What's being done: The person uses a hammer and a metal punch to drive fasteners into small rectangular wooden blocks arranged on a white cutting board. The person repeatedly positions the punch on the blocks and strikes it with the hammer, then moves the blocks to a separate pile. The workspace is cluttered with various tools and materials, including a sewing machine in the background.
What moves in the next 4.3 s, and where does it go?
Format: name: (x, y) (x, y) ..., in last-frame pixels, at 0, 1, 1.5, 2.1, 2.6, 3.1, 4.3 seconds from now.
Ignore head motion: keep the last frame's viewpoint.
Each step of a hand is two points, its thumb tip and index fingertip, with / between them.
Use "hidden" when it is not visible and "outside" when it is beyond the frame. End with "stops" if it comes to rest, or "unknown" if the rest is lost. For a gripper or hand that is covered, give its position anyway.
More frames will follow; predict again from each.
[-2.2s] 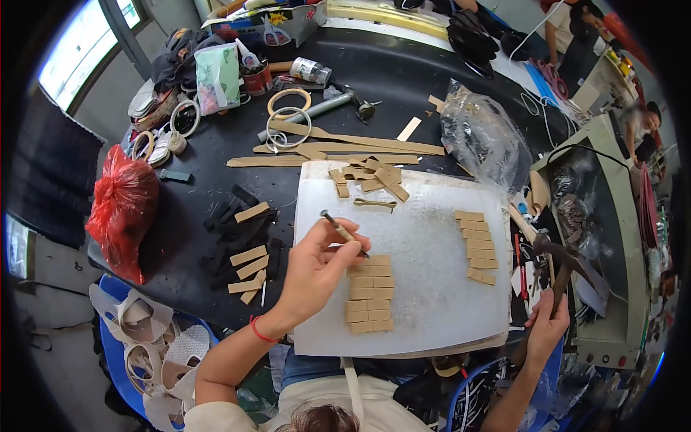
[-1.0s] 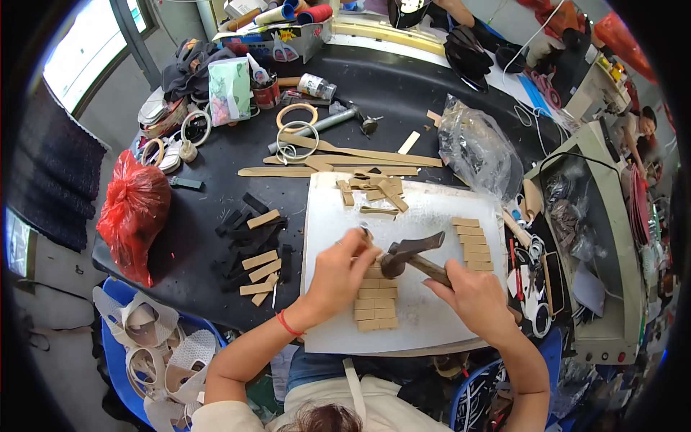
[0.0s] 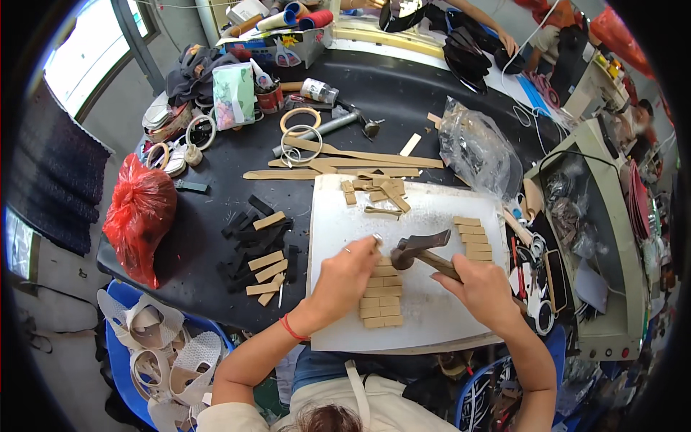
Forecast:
hammer with wooden handle: (433, 259) (455, 246) (429, 274) (448, 262) (434, 279) (511, 239) (511, 256)
slim metal punch: (377, 245) (391, 267) (357, 252) (363, 255) (368, 258) (389, 267) (391, 273)
left hand: (372, 257)/(373, 244) (383, 275)/(387, 262) (364, 262)/(364, 251) (376, 283)/(380, 266) (376, 269)/(376, 258) (384, 282)/(384, 272) (379, 289)/(386, 272)
right hand: (438, 276)/(464, 273) (453, 267)/(481, 264) (434, 293)/(458, 289) (440, 282)/(464, 274) (434, 297)/(460, 293) (484, 266)/(505, 267) (478, 289)/(491, 260)

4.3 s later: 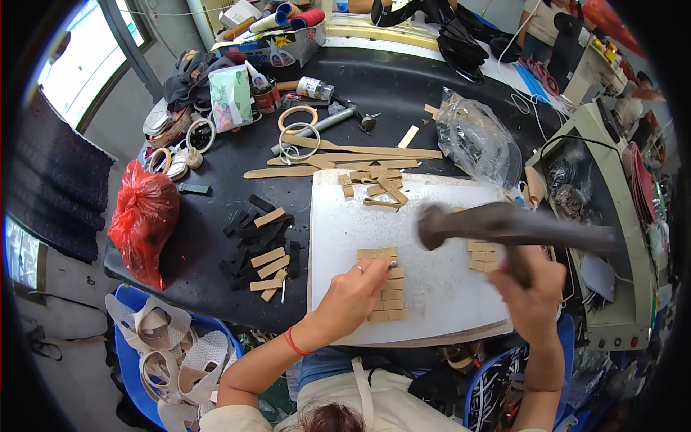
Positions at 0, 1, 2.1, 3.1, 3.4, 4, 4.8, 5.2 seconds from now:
hammer with wooden handle: (512, 242) (435, 280) (437, 289) (454, 269) (437, 293) stops
slim metal punch: (392, 265) (371, 263) (365, 264) (396, 276) (365, 264) (366, 275) (389, 277) (361, 275)
left hand: (381, 281)/(387, 264) (379, 274)/(380, 266) (374, 275)/(374, 261) (384, 289)/(388, 277) (370, 272)/(369, 260) (375, 284)/(374, 276) (386, 293)/(386, 277) (369, 284)/(369, 274)
right hand: (479, 277)/(492, 247) (439, 296)/(463, 293) (441, 309)/(467, 306) (454, 292)/(482, 291) (440, 308)/(464, 306) (439, 309)/(462, 306) (445, 314)/(467, 310) (445, 315)/(468, 313)

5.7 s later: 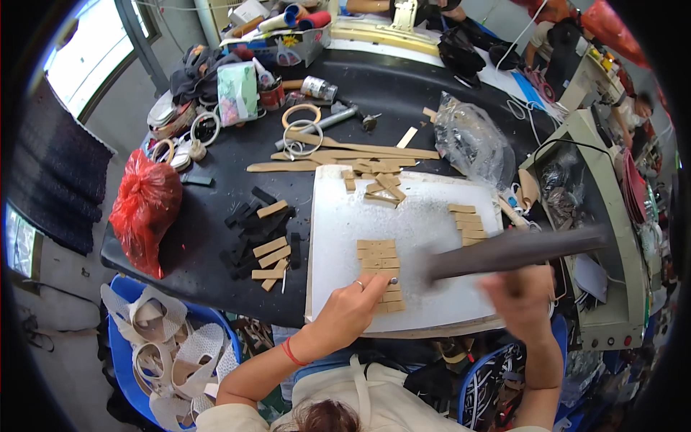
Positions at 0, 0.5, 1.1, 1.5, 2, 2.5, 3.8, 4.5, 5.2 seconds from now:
hammer with wooden handle: (510, 265) (431, 293) (487, 263) (432, 299) (432, 302) (449, 271) (502, 312) (440, 309) (506, 273)
slim metal punch: (392, 281) (365, 273) (392, 289) (389, 282) (361, 278) hidden hidden (373, 291) (355, 289)
left hand: (383, 293)/(386, 280) (370, 282)/(371, 269) (382, 301)/(389, 287) (383, 297)/(385, 282) (368, 288)/(369, 278) (379, 304)/(386, 288) (393, 313)/(399, 302) (377, 300)/(378, 291) (371, 288)/(361, 287)
right hand: (463, 295)/(479, 280) (438, 307)/(461, 307) (472, 287)/(489, 282) (444, 315)/(463, 310) (443, 318)/(460, 313) (453, 296)/(467, 293) (496, 306)/(510, 305) (450, 329)/(469, 322) (497, 287)/(509, 289)

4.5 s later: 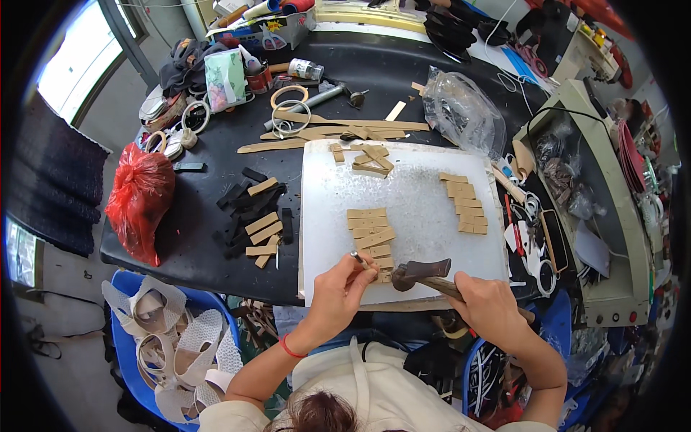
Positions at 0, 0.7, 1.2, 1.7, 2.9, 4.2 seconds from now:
hammer with wooden handle: (435, 281) (506, 243) (515, 244) (522, 251) stops
slim metal punch: (364, 264) (346, 262) hidden hidden hidden (428, 181)
batch of tan rectangular pieces: (371, 243) (371, 243) (374, 250) (366, 185) (359, 161) (359, 161)
batch of tan rectangular pieces: (465, 203) (465, 203) (465, 203) (465, 203) (456, 201) (412, 234)
left hand: (368, 272)/(369, 264) (362, 260)/(352, 260) (372, 267)/(363, 233) (371, 220)/(379, 172) (442, 187)/(451, 183) (429, 190)/(429, 179)
right hand: (447, 301)/(466, 292) (494, 257)/(506, 259) (496, 262)/(508, 249) (387, 238)/(410, 196) (435, 216)/(462, 184) (579, 80)/(600, 80)

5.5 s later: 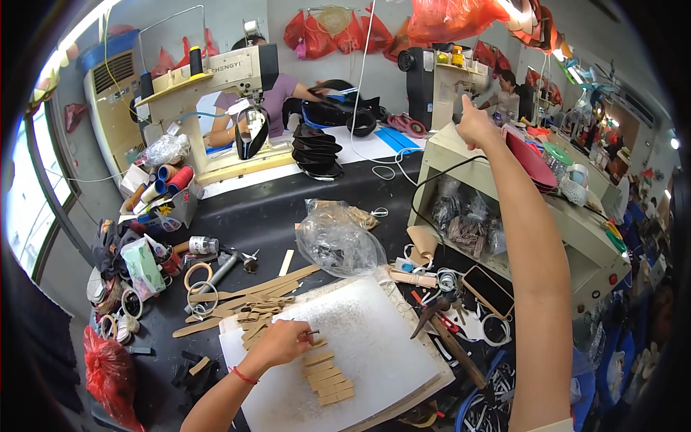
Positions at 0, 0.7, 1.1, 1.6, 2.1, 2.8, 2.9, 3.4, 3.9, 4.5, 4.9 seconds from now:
hammer with wooden handle: (446, 336) (446, 336) (441, 325) (449, 324) (404, 322) (324, 311) (332, 327) (343, 301) (361, 337) (365, 343) (418, 258)
slim metal punch: (310, 333) (309, 340) (272, 342) (251, 371) (279, 345) (282, 333) (282, 336) (295, 345) (273, 340) (304, 345) (325, 344)
left hand: (307, 346)/(307, 340) (305, 351)/(304, 348) (273, 356)/(273, 337) (255, 374)/(252, 360) (284, 347)/(282, 339) (293, 345)/(289, 346) (291, 344)/(288, 341) (294, 355)/(295, 344) (280, 344)/(278, 338) (311, 351)/(311, 347) (325, 356)/(324, 351)
right hand: (466, 126)/(466, 99) (431, 209)/(434, 183) (442, 332)/(446, 316) (454, 338)/(461, 329) (407, 339)/(414, 337) (335, 333)/(360, 323) (346, 343)/(366, 333) (351, 324)/(366, 320) (368, 353)/(392, 342) (371, 360)/(393, 347) (373, 311)/(393, 300)

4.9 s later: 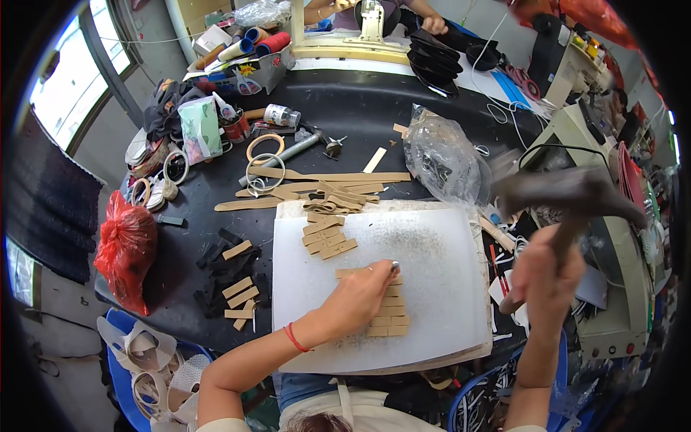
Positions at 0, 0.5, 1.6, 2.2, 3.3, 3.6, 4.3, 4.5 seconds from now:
hammer with wooden handle: (568, 221) (432, 281) (434, 287) (500, 244) (514, 253) (438, 285) (447, 284) (565, 276)
slim metal punch: (393, 267) (361, 257) (362, 259) (388, 277) (383, 280) (380, 273) (379, 282) (398, 292)
left hand: (388, 279)/(389, 273) (370, 265)/(369, 255) (372, 270)/(369, 260) (381, 291)/(385, 282) (374, 293)/(378, 284) (375, 286)/(375, 274) (386, 294)/(382, 284) (390, 305)/(388, 296)
right hand: (489, 255)/(507, 251) (431, 299)/(456, 294) (432, 300)/(455, 297) (474, 272)/(488, 270) (473, 288)/(487, 284) (439, 302)/(465, 296) (445, 305)/(468, 301) (520, 295)/(520, 306)

